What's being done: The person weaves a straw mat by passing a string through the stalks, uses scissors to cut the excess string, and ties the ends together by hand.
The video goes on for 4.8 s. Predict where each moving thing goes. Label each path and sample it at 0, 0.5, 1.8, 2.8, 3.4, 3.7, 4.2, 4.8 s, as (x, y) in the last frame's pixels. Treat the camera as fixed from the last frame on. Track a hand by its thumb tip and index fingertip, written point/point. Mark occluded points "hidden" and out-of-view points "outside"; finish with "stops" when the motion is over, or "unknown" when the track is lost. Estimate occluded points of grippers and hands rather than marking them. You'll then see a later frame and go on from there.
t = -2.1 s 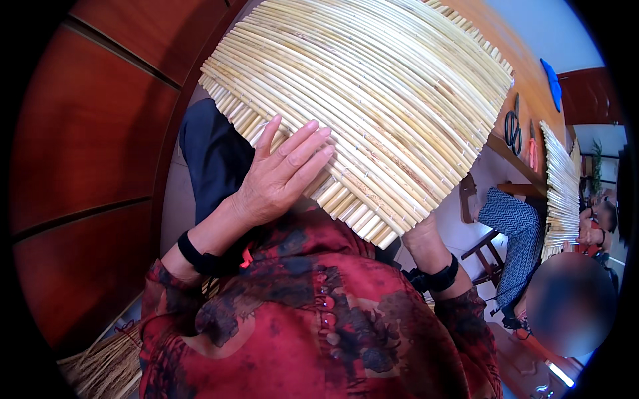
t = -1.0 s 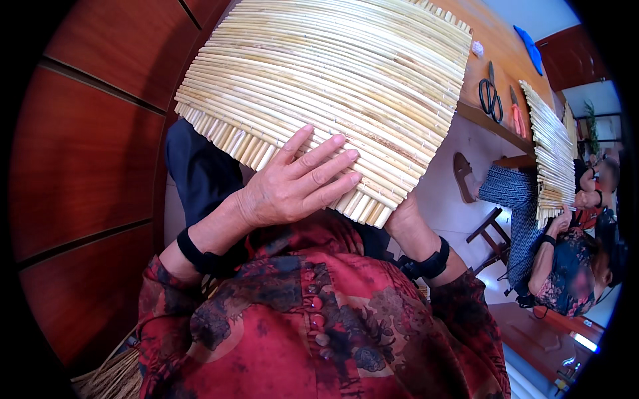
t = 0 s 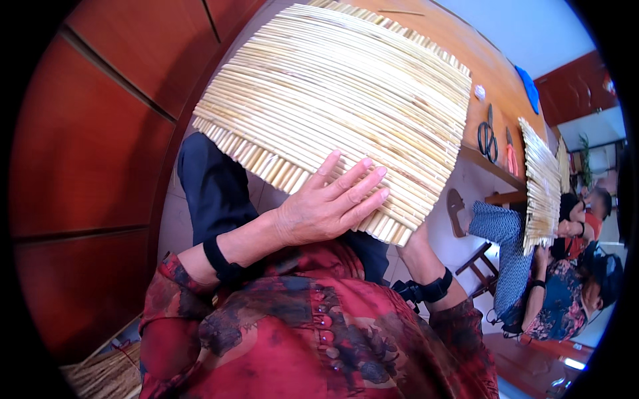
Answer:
woven straw mat: (337, 115) (343, 108) (309, 27) (320, 103) stops
white string: hidden hidden (208, 152) (272, 225) (273, 179) (274, 175) (275, 160) (254, 132)
left hand: (360, 214)/(382, 194) (359, 204)/(375, 178) (180, 100)/(186, 74) (253, 171)/(263, 169) (229, 193)/(228, 181) (232, 192)/(237, 188) (219, 176)/(223, 175) (228, 177)/(229, 174)
right hand: (412, 187)/(394, 178) (423, 181)/(405, 170) (316, 212)/(314, 198) (315, 266)/(301, 257) (324, 161)/(328, 156) (324, 139)/(319, 132) (347, 138)/(348, 134) (290, 68)/(283, 73)

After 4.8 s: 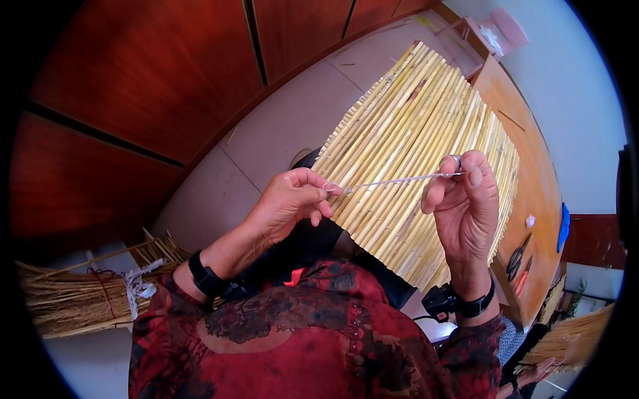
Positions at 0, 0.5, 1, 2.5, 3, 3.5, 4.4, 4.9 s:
white string: (394, 181) (330, 252) (322, 228) (319, 199) (339, 190) (357, 203) (363, 209) (371, 212)
left hand: (324, 190)/(326, 187) (327, 188)/(331, 195) (337, 198)/(335, 200) (327, 171)/(323, 174) (327, 171)/(323, 168) (322, 169)/(319, 168) (330, 217)/(339, 185) (333, 225)/(339, 188)
right hand: (476, 169)/(466, 165) (344, 323)/(336, 315) (332, 271)/(321, 260) (345, 201)/(342, 195) (359, 230)/(355, 225) (387, 248)/(385, 241) (384, 241)/(385, 234) (411, 227)/(402, 223)

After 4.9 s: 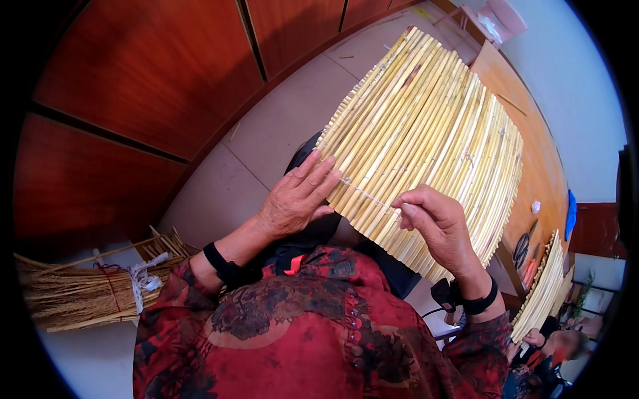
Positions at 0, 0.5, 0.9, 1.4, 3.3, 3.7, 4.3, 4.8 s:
white string: (366, 195) (384, 194) (358, 188) (360, 190) (368, 198) (375, 198) (408, 190) (404, 201)
left hand: (332, 211)/(337, 173) (331, 207)/(336, 171) (323, 172)/(325, 157) (329, 173)/(327, 166) (321, 194)/(335, 171) (331, 206)/(333, 172) stops
right hand: (407, 209)/(399, 205) (434, 194)/(423, 189) (399, 203)/(388, 201) (397, 200)/(386, 198) (406, 222)/(400, 217) (422, 215)/(414, 212) (500, 179)/(488, 174) (503, 203)/(488, 198)

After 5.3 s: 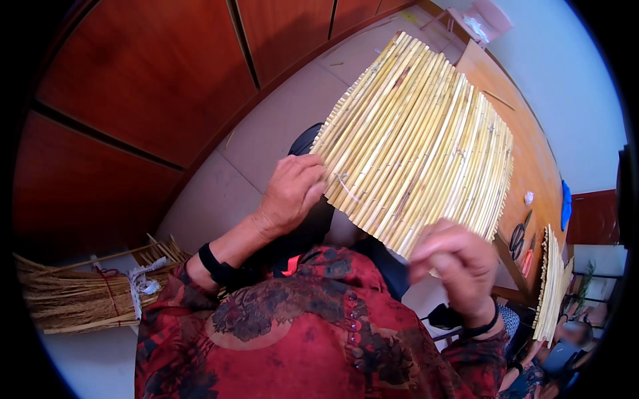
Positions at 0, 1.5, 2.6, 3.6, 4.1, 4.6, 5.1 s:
white string: (348, 190) (328, 176) hidden (324, 172) (330, 177) (336, 183) (354, 181)
left hand: (328, 191)/(327, 169) (320, 168)/(317, 167) (315, 167)/(313, 162) (299, 144)/(295, 146) (296, 155)/(295, 154) (319, 161)/(316, 168) (320, 159)/(320, 157)
right hand: (424, 265)/(416, 254) (353, 173)/(352, 170) (328, 186)/(329, 182) (346, 221)/(341, 215) (348, 198)/(348, 194) (352, 230)/(348, 222) (385, 218)/(379, 211)

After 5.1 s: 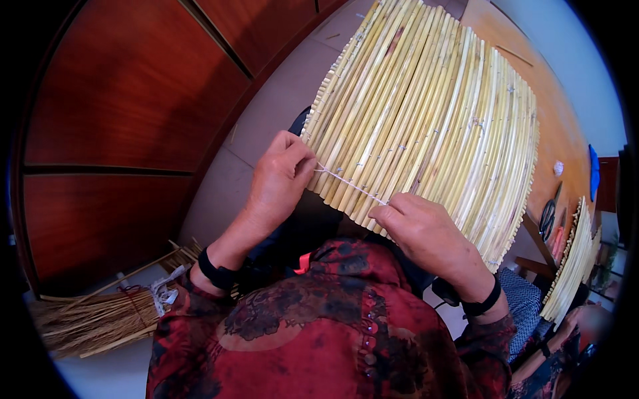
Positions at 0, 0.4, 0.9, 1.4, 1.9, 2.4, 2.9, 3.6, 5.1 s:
white string: (351, 185) (354, 189) (358, 194) (353, 201) (364, 204) (365, 202) (365, 203) (366, 203) (345, 189)
left hand: (311, 162)/(311, 159) (311, 165)/(308, 162) (317, 169)/(315, 163) (317, 168)/(315, 164) (319, 167)/(317, 164) (314, 171)/(322, 158) (302, 189)/(322, 168) (303, 190)/(327, 167) (310, 165)/(313, 167)
right hand: (392, 227)/(384, 219) (400, 238)/(395, 229) (395, 236)/(387, 226) (381, 266)/(370, 255) (407, 263)/(397, 251) (401, 256)/(397, 249) (397, 253)/(392, 247) (397, 255)/(394, 248) (413, 254)/(405, 240)

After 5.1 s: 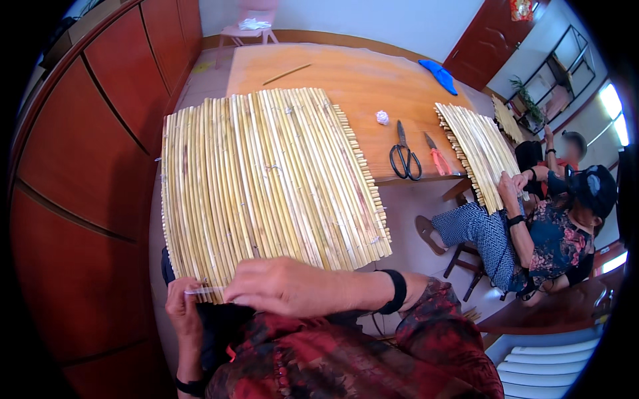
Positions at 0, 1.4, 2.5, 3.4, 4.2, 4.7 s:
white string: (206, 290) (178, 310) (193, 298) (200, 307) (208, 297) (200, 301)
black scissors: (403, 154) (426, 161) (246, 301) (236, 296) (233, 293) (225, 284)
left hand: (192, 287)/(196, 287) (139, 308)/(164, 315) (189, 301)/(194, 306) (201, 311)/(205, 315) (212, 308)/(211, 310) (201, 307)/(204, 309)
right hand: (245, 303)/(237, 298) (429, 165)/(432, 161) (264, 316)/(259, 300) (242, 279)/(247, 307) (237, 277)/(240, 305) (221, 270)/(243, 298)

